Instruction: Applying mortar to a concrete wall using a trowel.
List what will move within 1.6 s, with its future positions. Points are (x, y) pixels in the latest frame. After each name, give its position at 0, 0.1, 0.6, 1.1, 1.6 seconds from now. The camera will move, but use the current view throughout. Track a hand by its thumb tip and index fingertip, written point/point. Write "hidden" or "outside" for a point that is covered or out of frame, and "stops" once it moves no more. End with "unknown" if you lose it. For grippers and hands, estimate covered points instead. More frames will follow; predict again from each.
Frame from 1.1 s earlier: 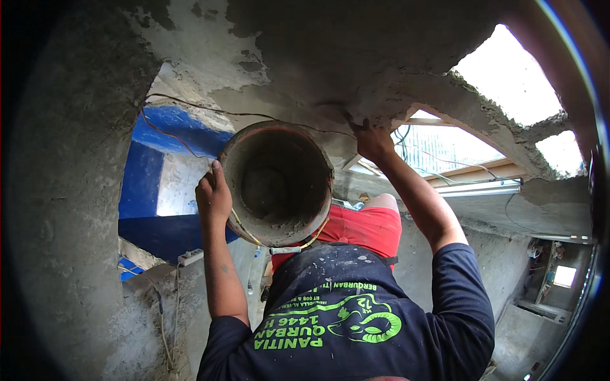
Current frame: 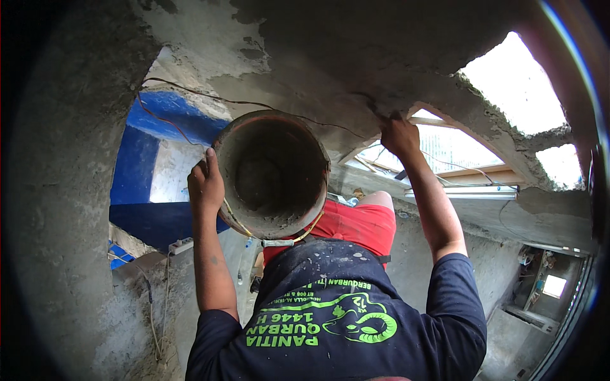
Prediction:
round mortar bucket: (271, 174) (270, 174) (271, 174) (268, 174) (290, 174)
metal trowel: (374, 108) (371, 109) (371, 116) (380, 156) (348, 159)
left hand: (211, 149)/(214, 168) (211, 148)/(213, 167) (214, 144)/(214, 164) (208, 147)/(211, 168) (250, 134)/(241, 153)
right hand: (384, 127)/(376, 112) (384, 131)/(376, 115) (384, 138)/(377, 124) (383, 184)/(383, 178) (383, 196)/(384, 178)

